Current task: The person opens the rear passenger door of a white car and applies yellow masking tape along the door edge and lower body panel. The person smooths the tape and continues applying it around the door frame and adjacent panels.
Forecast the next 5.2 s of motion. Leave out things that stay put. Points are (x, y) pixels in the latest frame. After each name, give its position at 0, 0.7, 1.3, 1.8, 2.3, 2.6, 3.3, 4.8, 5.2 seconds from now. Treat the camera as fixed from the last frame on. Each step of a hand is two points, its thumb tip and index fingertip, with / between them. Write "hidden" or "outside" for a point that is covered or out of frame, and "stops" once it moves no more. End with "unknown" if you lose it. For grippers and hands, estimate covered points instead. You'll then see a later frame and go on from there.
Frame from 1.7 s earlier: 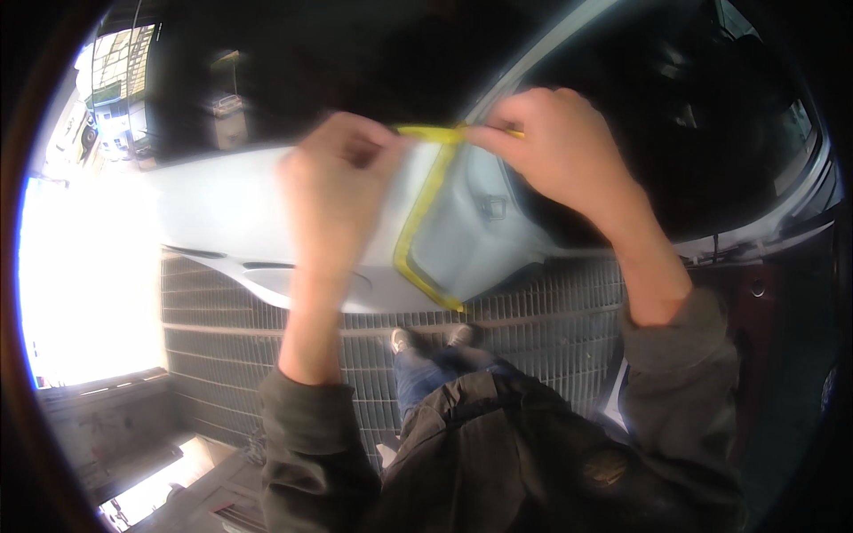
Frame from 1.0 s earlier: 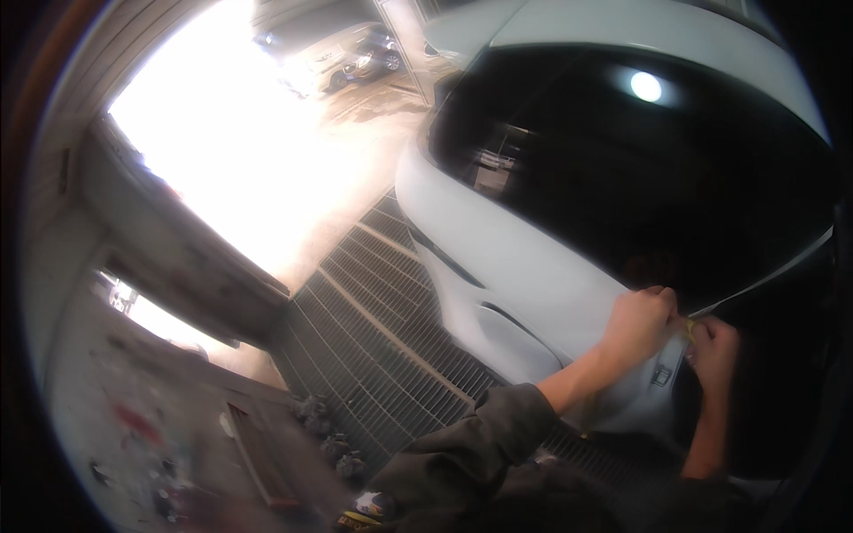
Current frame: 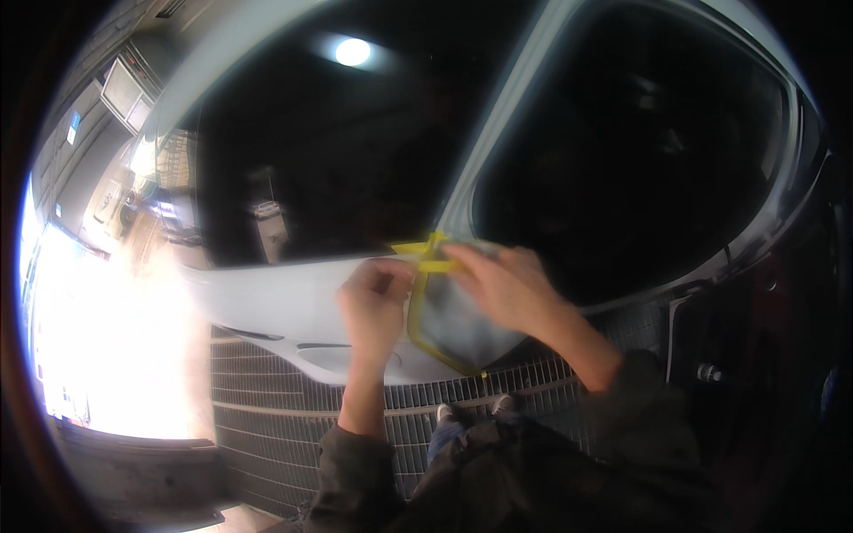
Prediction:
yellow masking tape roll: (450, 265) (447, 242) (476, 268) (460, 333) (476, 318) (512, 325) (473, 246) hidden hidden
left hand: (406, 271)/(408, 270) (426, 246)/(402, 251) (437, 255)/(412, 260) (441, 332)/(437, 321) (444, 332)/(440, 333) (425, 335)/(427, 332) (451, 306)/(436, 275) (465, 439)/(471, 428) (502, 471)/(508, 467)
right hand: (456, 275)/(452, 260) (448, 241)/(451, 241) (478, 275)/(465, 255) (472, 349)/(449, 292) (478, 334)/(472, 327) (514, 295)/(498, 295) (440, 246)/(444, 248) (607, 459)/(598, 460) unknown

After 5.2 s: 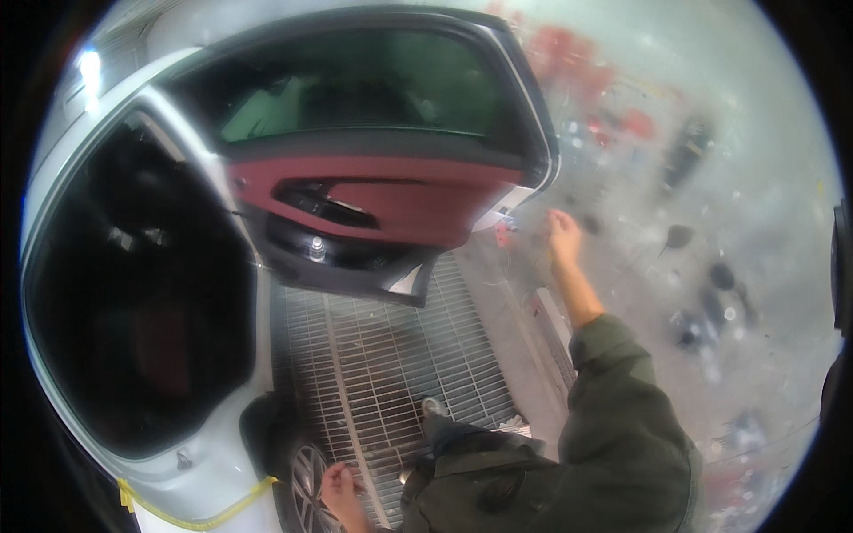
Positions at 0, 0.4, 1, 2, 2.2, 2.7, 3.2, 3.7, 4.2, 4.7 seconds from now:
yellow masking tape roll: hidden hidden hidden (415, 422) (365, 449) (276, 481) (310, 420) (311, 302) (428, 281) (461, 268)
white rear car door: (373, 173) (373, 173) (388, 181) (273, 338) (263, 372) (212, 355) (183, 332) (230, 342) (319, 320) (341, 310)
left hand: (340, 468)/(338, 462) (344, 430)/(343, 422) (364, 426)/(364, 423) (413, 467)/(405, 453) (373, 492)/(364, 487) (297, 520)/(280, 512) (251, 512)/(243, 515) (333, 494)/(352, 514) (475, 413)/(472, 434) (479, 384)/(485, 407)
right hand: (549, 215)/(545, 211) (568, 168)/(563, 151) (554, 171)/(550, 165) (425, 464)/(422, 455) (376, 488)/(372, 484) (297, 516)/(292, 508) (325, 442)/(317, 440) (318, 320)/(314, 318) (430, 300)/(429, 296) (476, 283)/(472, 287)

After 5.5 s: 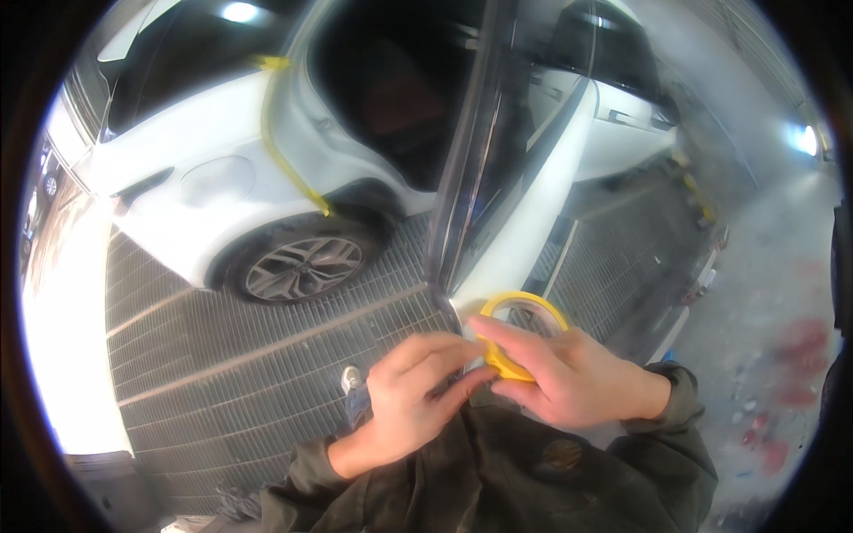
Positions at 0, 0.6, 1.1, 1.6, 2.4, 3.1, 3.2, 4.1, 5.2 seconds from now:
yellow masking tape roll: (522, 333) (520, 369) (560, 250) (548, 261) (529, 278) (529, 277) (529, 277) hidden hidden
left hand: (481, 378)/(476, 338) (468, 388)/(462, 383) (433, 306)/(412, 308) (437, 300)/(407, 293) (434, 305)/(400, 306) (431, 304)/(397, 309) (432, 309)/(397, 314) (425, 311)/(391, 325) (416, 303)/(385, 315)
right hand: (502, 394)/(478, 317) (520, 419)/(490, 403) (522, 288)/(531, 281) (509, 279)/(526, 271) (506, 280)/(524, 275) (502, 276)/(518, 270) (504, 278)/(520, 273) (492, 274)/(519, 276) (489, 268)/(508, 273)

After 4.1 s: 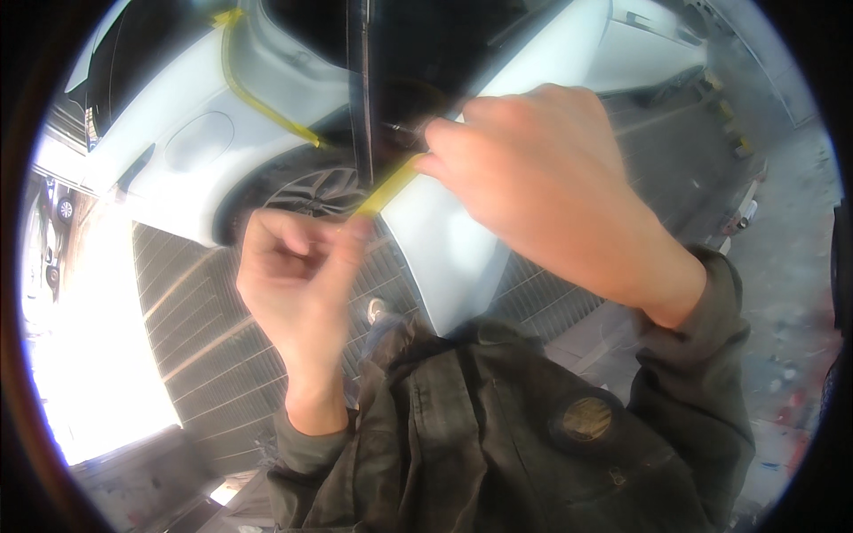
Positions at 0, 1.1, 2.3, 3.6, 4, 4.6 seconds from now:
yellow masking tape roll: hidden hidden hidden (587, 144) (583, 153) (595, 191)
left hand: (354, 223)/(306, 245) (348, 215)/(306, 234) (390, 196)/(346, 171) (392, 160)/(301, 95) (355, 205)/(312, 137) (363, 223)/(354, 192)
right hand: (434, 163)/(477, 162) (429, 156)/(459, 159) (425, 158)/(461, 155) (611, 164)/(599, 146) (608, 168)/(600, 151) (651, 213)/(640, 173)

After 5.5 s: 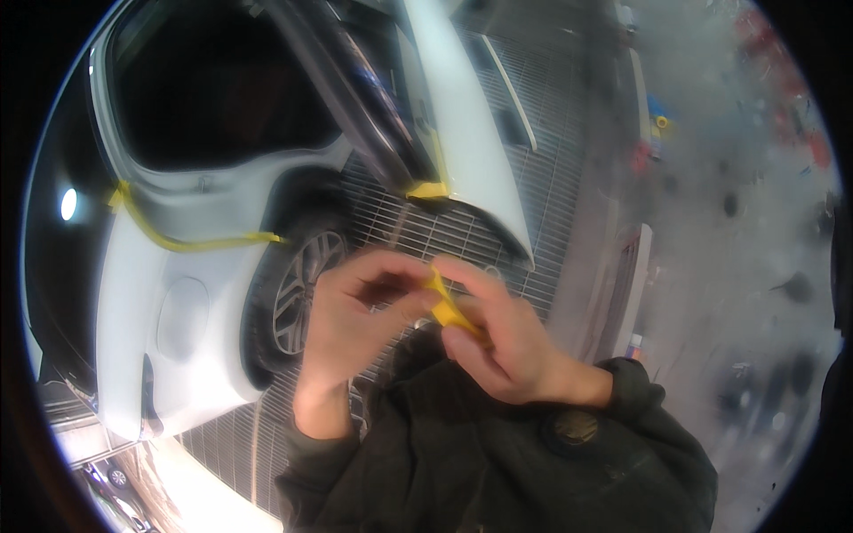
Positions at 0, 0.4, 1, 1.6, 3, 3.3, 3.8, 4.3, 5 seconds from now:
yellow masking tape roll: (450, 306) (437, 260) (425, 240) (430, 274) (449, 322) (480, 316) (491, 299) (534, 322) (582, 275)
left hand: (427, 298)/(423, 276) (398, 220)/(391, 215) (409, 197)/(413, 189) (417, 198)/(422, 186) (452, 191)/(383, 158) (445, 194)/(403, 188) (473, 302)/(469, 288) (468, 321)/(456, 319) (475, 220)/(447, 212)
right hand: (451, 336)/(443, 255) (433, 275)/(419, 241) (424, 223)/(399, 234) (429, 221)/(399, 234) (441, 295)/(426, 303) (479, 307)/(457, 294) (501, 323)/(499, 250) (547, 281)/(531, 292) (607, 228)/(591, 237)

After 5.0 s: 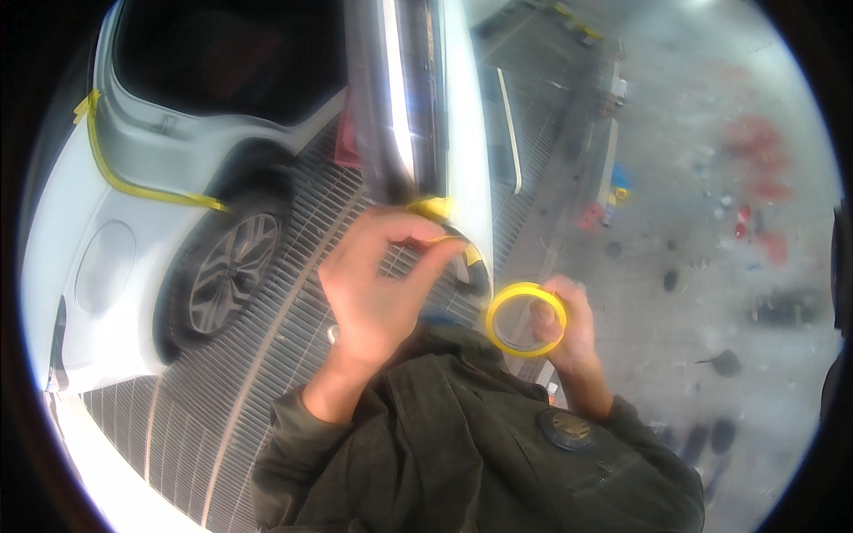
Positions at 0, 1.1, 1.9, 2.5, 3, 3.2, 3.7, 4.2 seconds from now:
yellow masking tape roll: (525, 320) (524, 300) (522, 296) (524, 295) (524, 301) (523, 302) (528, 301) (529, 297)
left hand: (453, 247)/(430, 232) (468, 254)/(435, 221) (458, 240)/(404, 207) (449, 238)/(428, 221) (434, 250)/(421, 244) (441, 232)/(434, 226) (480, 257)/(456, 241) (485, 260)/(458, 242)
right hand: (559, 282)/(543, 287) (553, 257)/(535, 268) (544, 255)/(533, 271) (543, 253)/(531, 267) (545, 261)/(532, 275) (542, 263)/(531, 279) (544, 260)/(528, 272) (540, 256)/(526, 267)

